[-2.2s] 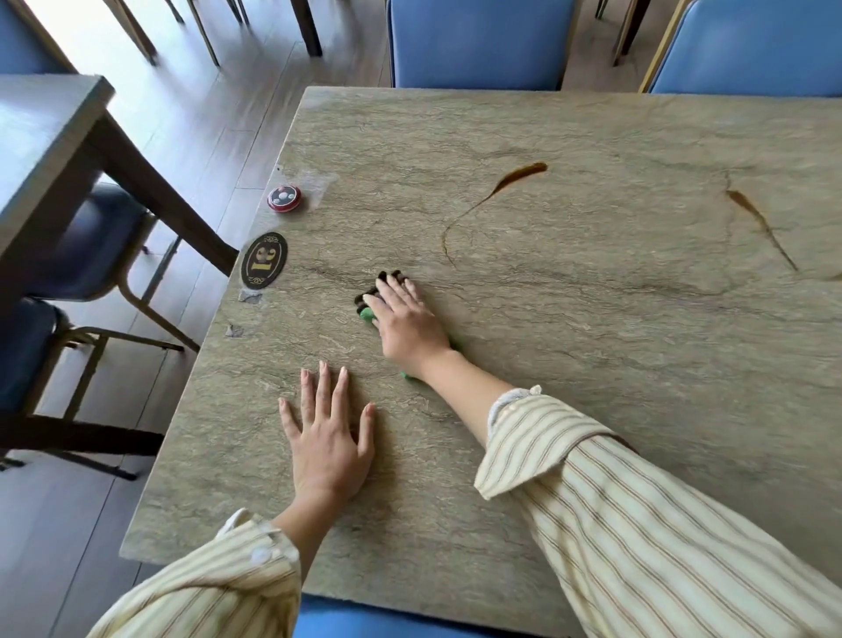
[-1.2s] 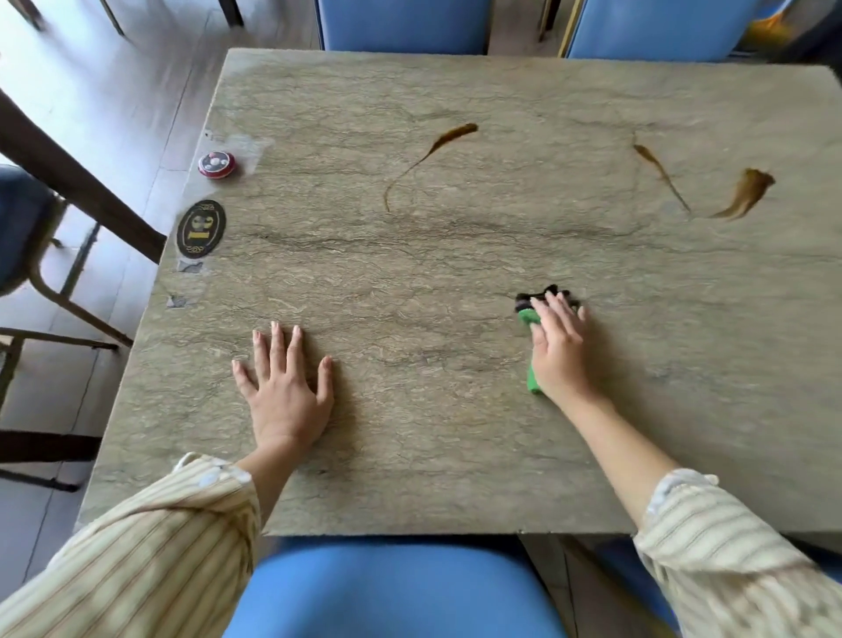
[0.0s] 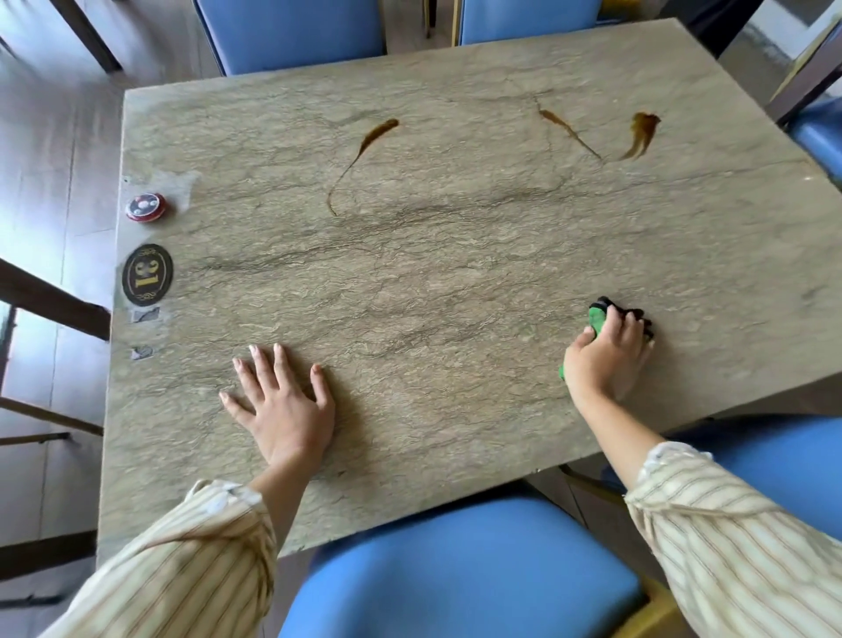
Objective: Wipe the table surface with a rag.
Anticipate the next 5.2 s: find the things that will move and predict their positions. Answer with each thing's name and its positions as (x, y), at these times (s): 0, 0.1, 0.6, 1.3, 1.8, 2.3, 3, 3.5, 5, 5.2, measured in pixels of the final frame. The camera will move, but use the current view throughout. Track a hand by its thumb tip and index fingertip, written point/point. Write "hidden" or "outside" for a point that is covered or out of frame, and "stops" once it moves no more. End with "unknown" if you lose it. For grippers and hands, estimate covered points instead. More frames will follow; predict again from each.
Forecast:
green and black rag: (610, 329) (582, 327) (422, 323) (535, 343) (284, 443) (436, 382) (391, 421) (524, 384) (682, 276) (640, 317)
left hand: (314, 369)/(274, 350) (314, 370)/(274, 350) (313, 369)/(273, 349) (244, 468)/(234, 435) (218, 475)/(225, 444) (226, 474)/(226, 444) (250, 438)/(225, 415) (496, 376)/(474, 346) (532, 375)/(482, 350) (557, 348)/(519, 323)
right hand: (591, 335)/(610, 316) (558, 332)/(575, 311) (411, 338)/(413, 309) (523, 348)/(527, 324) (279, 478)/(266, 444) (434, 399)/(421, 371) (405, 439)/(379, 419) (539, 426)/(510, 404) (681, 288)/(676, 267) (647, 339)/(629, 313)

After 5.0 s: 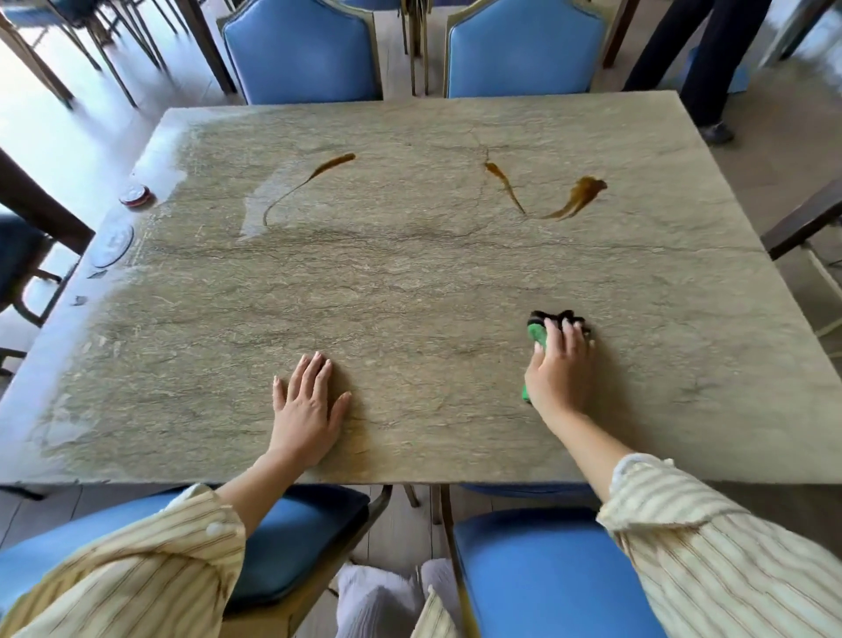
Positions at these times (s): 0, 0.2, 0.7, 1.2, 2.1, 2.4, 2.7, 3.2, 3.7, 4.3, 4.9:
green and black rag: (550, 339) (481, 368) (632, 364) (479, 392) (653, 389) (685, 401) (772, 375) (757, 411) (771, 400) (774, 347) (758, 358)
left hand: (345, 393)/(325, 362) (380, 375)/(367, 347) (438, 400)/(426, 367) (428, 399)/(428, 360) (571, 406)/(548, 372) (584, 410)/(549, 373) (584, 409)/(549, 375) (583, 410)/(551, 377) (635, 399)/(601, 370) (739, 394)/(681, 373) (723, 396)/(678, 376)
right hand: (542, 350)/(550, 329) (475, 390)/(476, 362) (629, 373)/(632, 356) (475, 418)/(470, 385) (649, 418)/(637, 387) (701, 418)/(676, 390) (750, 390)/(753, 361) (770, 433)/(742, 399) (770, 427)/(752, 393) (778, 364)/(760, 338) (775, 364)/(746, 350)

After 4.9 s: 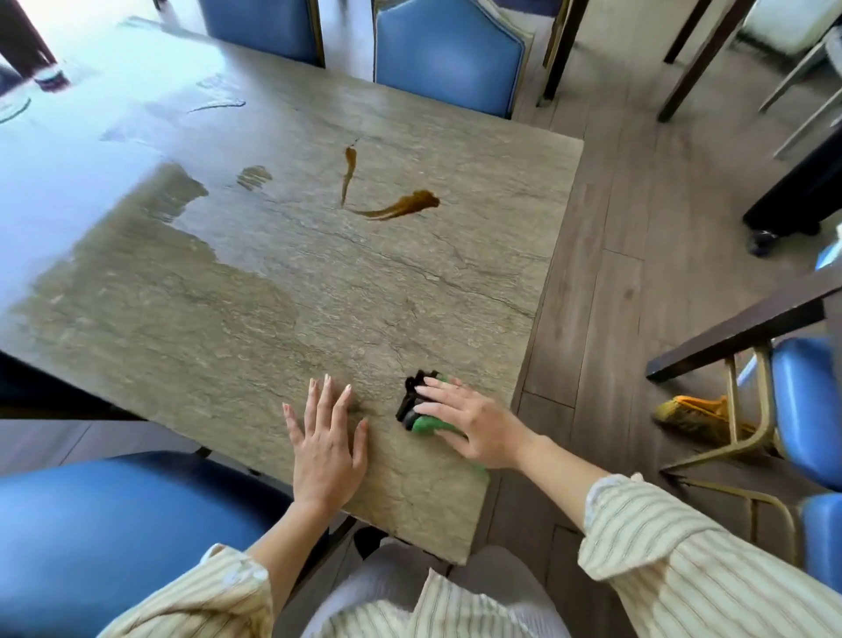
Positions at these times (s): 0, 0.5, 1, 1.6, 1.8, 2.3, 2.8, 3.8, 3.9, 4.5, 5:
green and black rag: (428, 405) (415, 354) (467, 269) (363, 383) (325, 329) (298, 363) (365, 286) (481, 171) (484, 162) (483, 288) (514, 171)
left hand: (363, 422)/(347, 390) (353, 418)/(350, 394) (360, 427)/(340, 412) (370, 432)/(339, 420) (368, 428)/(340, 418) (309, 408)/(277, 405) (312, 405)/(276, 404) (427, 312)/(394, 324) (424, 315)/(393, 324) (475, 342)/(444, 349) (514, 259)/(473, 286)
right hand: (440, 417)/(422, 394) (416, 378)/(405, 351) (477, 277)/(461, 261) (378, 389)/(347, 384) (344, 333)/(317, 323) (319, 371)/(287, 366) (377, 309)/(354, 297) (490, 177)/(473, 167) (492, 171)/(478, 158) (504, 295)/(478, 291) (526, 174)/(507, 166)

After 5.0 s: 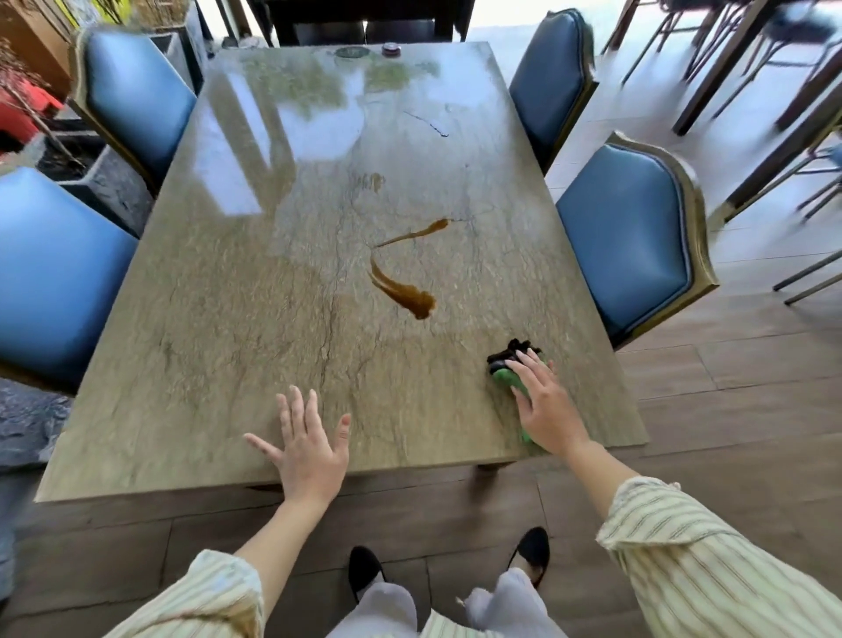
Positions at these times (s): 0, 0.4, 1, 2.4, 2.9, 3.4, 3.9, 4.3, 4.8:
green and black rag: (514, 371) (594, 350) (550, 301) (549, 304) (499, 313) (372, 360) (410, 289) (423, 325) (354, 267)
left hand: (354, 415)/(317, 391) (495, 393)/(443, 369) (483, 382)/(451, 374) (550, 303)/(508, 309) (524, 313)/(500, 302) (391, 353)/(366, 354) (429, 284)/(406, 288) (436, 315)/(418, 328) (370, 252)/(348, 264)
right hand: (522, 387)/(514, 360) (584, 367)/(583, 342) (554, 318)/(544, 297) (519, 238)/(513, 259) (490, 245)/(479, 240) (493, 210)/(478, 200) (489, 208)/(478, 195) (444, 185)/(428, 176) (444, 179)/(425, 178)

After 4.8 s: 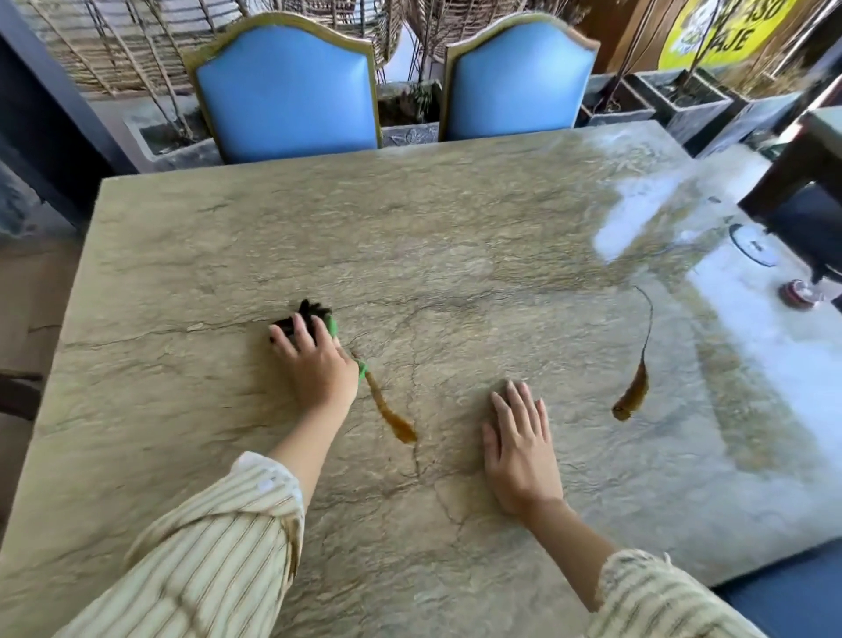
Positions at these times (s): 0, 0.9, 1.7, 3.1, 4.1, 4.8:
green and black rag: (312, 332) (252, 413) (452, 337) (530, 275) (501, 308) (680, 310)
left hand: (340, 345)/(324, 325) (252, 429)/(265, 399) (472, 357)/(464, 332) (533, 287)/(536, 268) (517, 321)/(506, 302) (667, 314)/(685, 306)
right hand: (489, 424)/(496, 395) (496, 424)/(499, 397) (517, 421)/(514, 385) (632, 285)/(634, 267) (718, 360)/(702, 345) (739, 374)/(737, 333)

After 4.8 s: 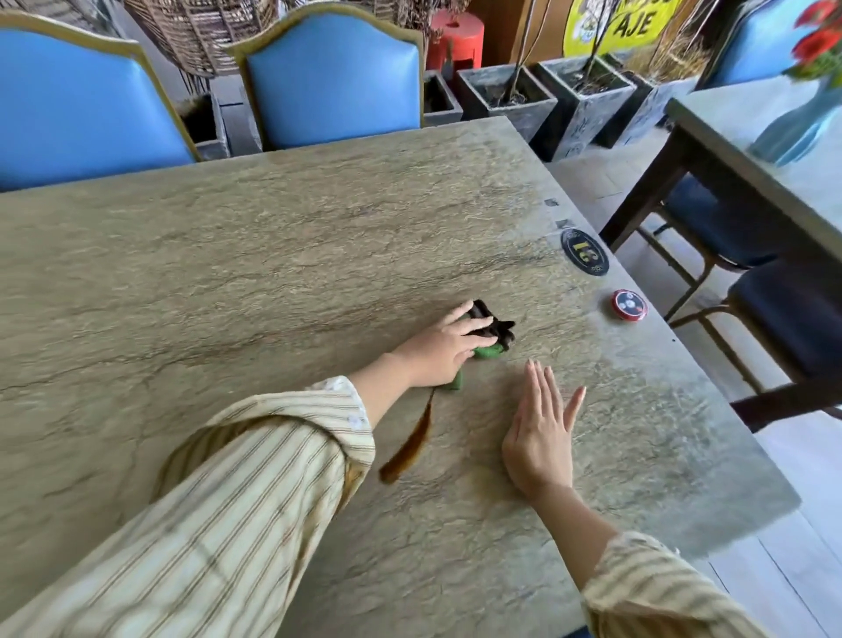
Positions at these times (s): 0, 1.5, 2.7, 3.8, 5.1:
green and black rag: (479, 339) (386, 422) (167, 619) (516, 491) (635, 347)
left hand: (463, 346)/(487, 334) (404, 441)/(392, 411) outside/(177, 604) (547, 518)/(517, 474) (639, 366)/(636, 342)
right hand: (528, 415)/(533, 365) (613, 429)/(611, 391) (613, 431)/(614, 393) (757, 437)/(723, 403) (726, 393)/(698, 392)

